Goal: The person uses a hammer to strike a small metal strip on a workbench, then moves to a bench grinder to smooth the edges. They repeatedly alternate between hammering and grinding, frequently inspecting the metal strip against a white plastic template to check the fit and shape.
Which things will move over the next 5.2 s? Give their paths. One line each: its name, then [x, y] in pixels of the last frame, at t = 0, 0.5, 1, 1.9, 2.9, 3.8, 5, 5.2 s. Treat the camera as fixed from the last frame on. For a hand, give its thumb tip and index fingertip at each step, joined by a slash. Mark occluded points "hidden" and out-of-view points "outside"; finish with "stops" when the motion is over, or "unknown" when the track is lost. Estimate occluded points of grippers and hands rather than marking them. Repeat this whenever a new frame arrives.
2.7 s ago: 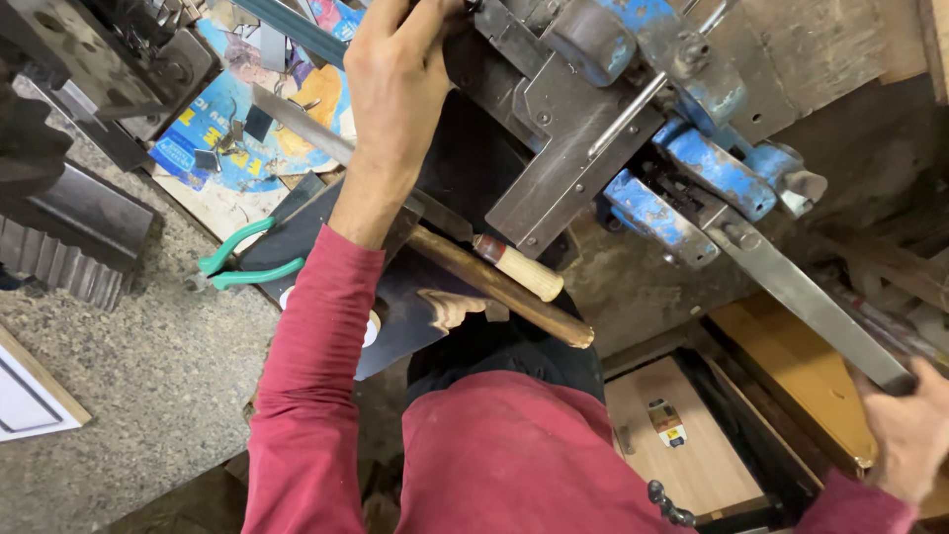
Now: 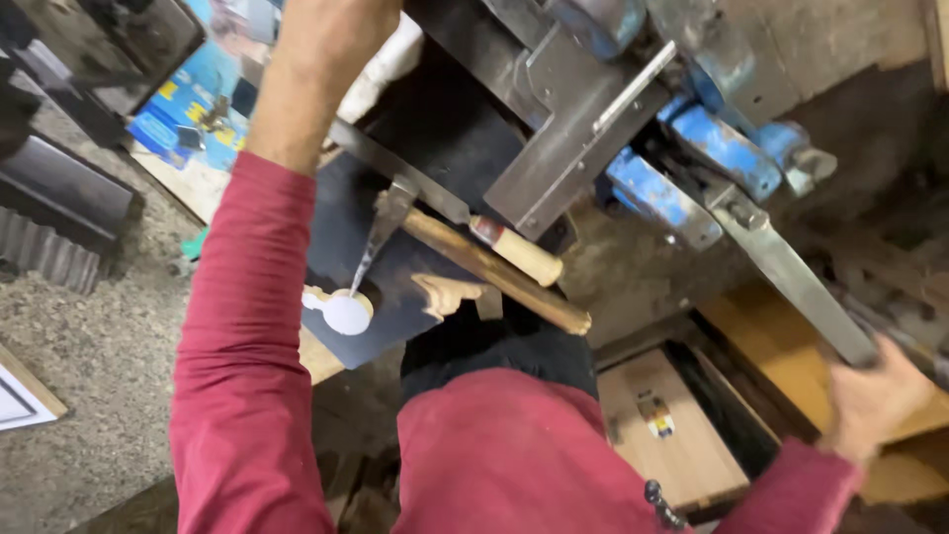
curved dark metal strip: hidden hidden hidden [170, 341] [225, 397] [232, 423] [357, 64] outside
white two-lobed template: [337, 309] [337, 309] [337, 309] [356, 286] [329, 418] [349, 425] [347, 308] [347, 308]
long steel lever of the bending machine: [798, 285] [784, 275] [781, 265] [495, 529] [495, 529] [495, 529] [815, 232] [805, 247]
right hand: [834, 351]/[855, 339] [826, 340]/[856, 325] [815, 331]/[843, 324] [343, 334]/[333, 307] [313, 472]/[283, 419] [352, 463]/[329, 417] [797, 292]/[843, 279] [821, 318]/[856, 315]

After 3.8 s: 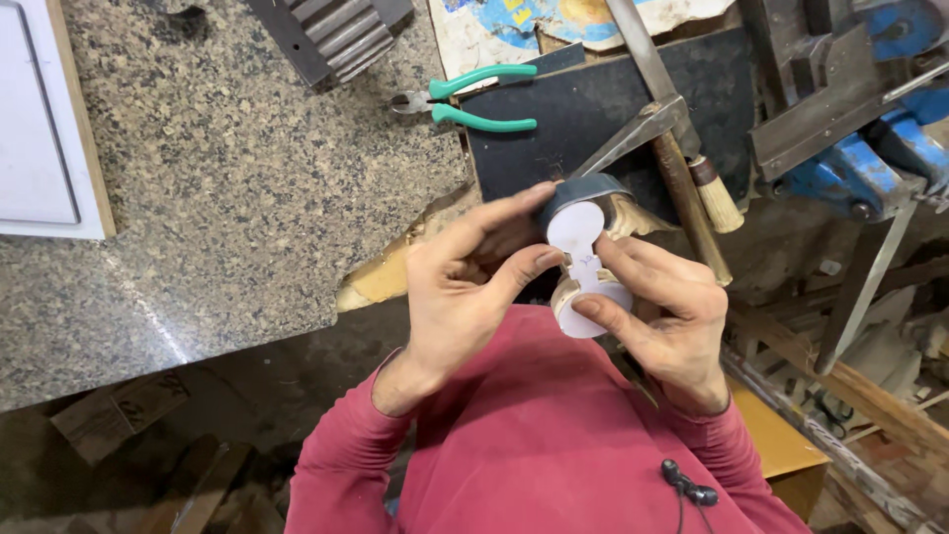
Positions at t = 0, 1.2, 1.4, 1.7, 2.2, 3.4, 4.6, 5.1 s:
curved dark metal strip: [581, 188] outside outside outside outside outside [739, 192] [450, 136]
white two-lobed template: [584, 268] [520, 201] [520, 201] [520, 201] [520, 201] [520, 201] [520, 201] [541, 181]
long steel lever of the bending machine: [866, 285] [784, 297] [763, 314] [773, 340] [764, 336] [764, 331] [901, 301] [901, 301]
left hand: [546, 251]/[541, 188] [726, 19]/outside outside outside outside outside [706, 220]/[724, 213] [436, 174]/[448, 163]
right hand: [581, 304]/[601, 243] [769, 338]/[794, 337] [770, 368]/[787, 372] [805, 398]/[817, 404] [777, 385]/[794, 387] [776, 392]/[797, 390] [803, 184]/[832, 149] [525, 188]/[561, 151]

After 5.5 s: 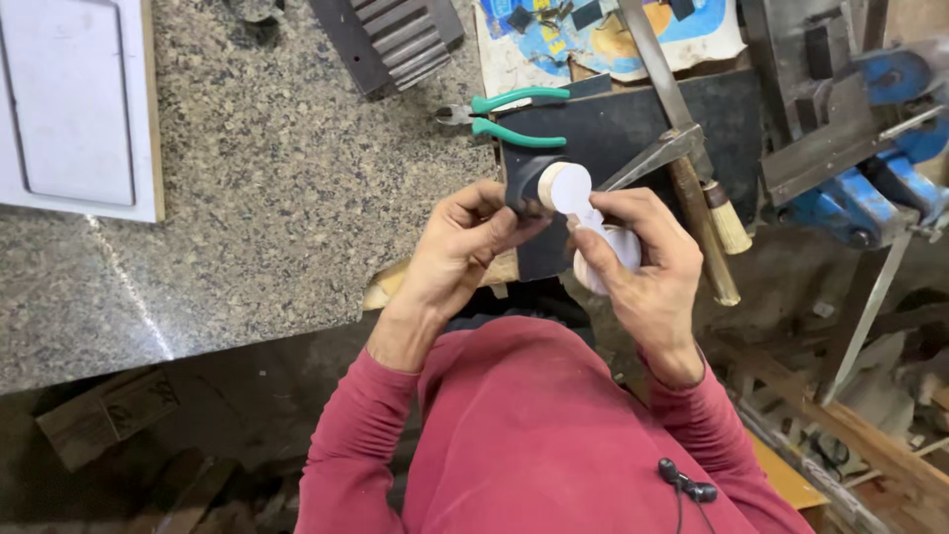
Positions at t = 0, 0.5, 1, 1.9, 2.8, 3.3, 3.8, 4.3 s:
curved dark metal strip: [525, 178] [550, 201] [580, 219] [617, 221] [614, 218] [619, 224] [530, 160] [583, 172]
white two-lobed template: [587, 223] [598, 253] [612, 288] [610, 287] [624, 281] [634, 269] [656, 258] [583, 211]
left hand: [509, 213]/[518, 203] [534, 229]/[544, 215] [557, 258]/[559, 235] [588, 277]/[581, 224] [584, 272]/[577, 236] [596, 277]/[600, 249] [531, 206]/[523, 189] [577, 225]/[570, 210]
right hand: [578, 234]/[594, 204] [587, 265]/[606, 233] [598, 300]/[632, 265] [599, 294]/[636, 268] [600, 293]/[651, 241] [616, 279]/[658, 236] [650, 256]/[689, 230] [613, 225]/[627, 196]

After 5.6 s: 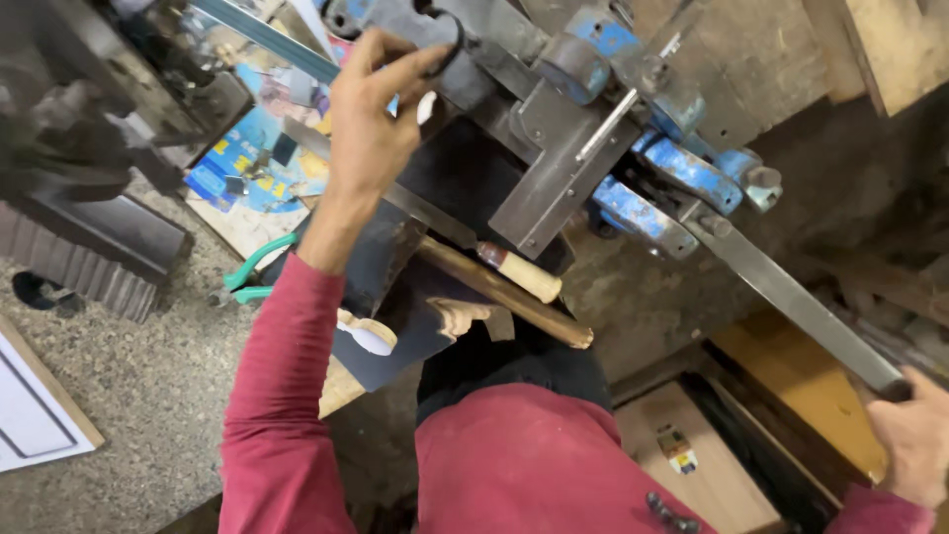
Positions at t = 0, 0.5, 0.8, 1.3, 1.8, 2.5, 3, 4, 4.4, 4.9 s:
curved dark metal strip: [452, 36] [467, 32] [469, 33] [473, 20] [474, 9] [464, 14] [468, 8] [466, 7] [472, 5] [476, 13]
long steel lever of the bending machine: [798, 303] [796, 309] [792, 311] [785, 314] [786, 308] [774, 301] [771, 290] [774, 289] [794, 291] [797, 296]
left hand: [424, 92]/[441, 51] [428, 84]/[458, 50] [440, 79]/[459, 47] [452, 69]/[463, 40] [458, 55]/[463, 29] [453, 52]/[456, 26] [452, 70]/[462, 45] [455, 70]/[462, 49] [425, 59]/[460, 22] [420, 68]/[467, 36]
right hand: [858, 380]/[882, 373] [851, 372]/[873, 375] [843, 375]/[866, 377] [833, 375]/[856, 376] [840, 372]/[871, 364] [823, 365]/[852, 356] [825, 362]/[850, 364] [824, 356]/[847, 362] [848, 358]/[869, 359] [845, 369]/[870, 363]

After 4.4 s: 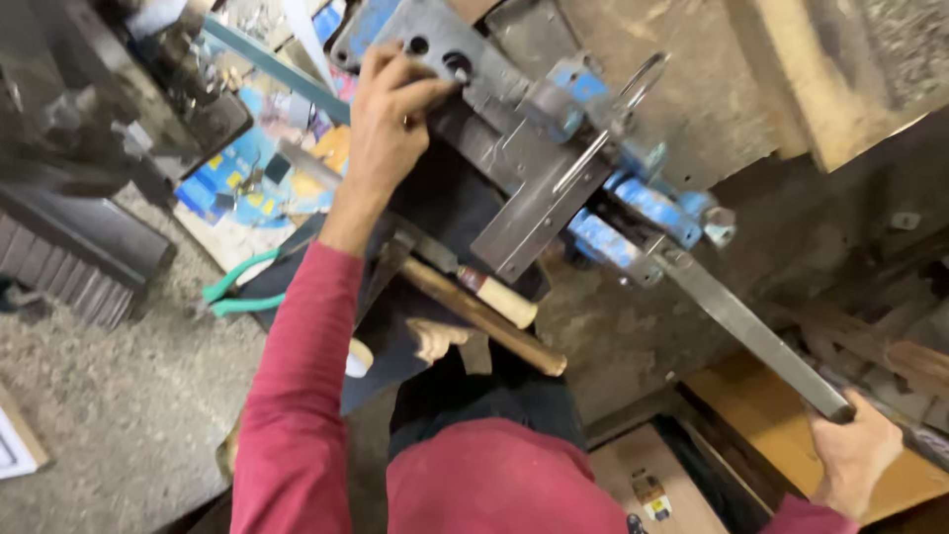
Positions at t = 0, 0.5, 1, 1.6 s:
curved dark metal strip: [458, 67] [460, 75] [441, 376] [237, 385]
long steel lever of the bending machine: [753, 331] [755, 336] [739, 345] [739, 345]
left hand: [416, 109]/[447, 80] [410, 116]/[452, 92] [407, 378]/[417, 369] [230, 408]/[230, 362]
right hand: [802, 395]/[822, 397] [799, 405]/[823, 401] [519, 424]/[526, 393] [289, 418]/[266, 394]

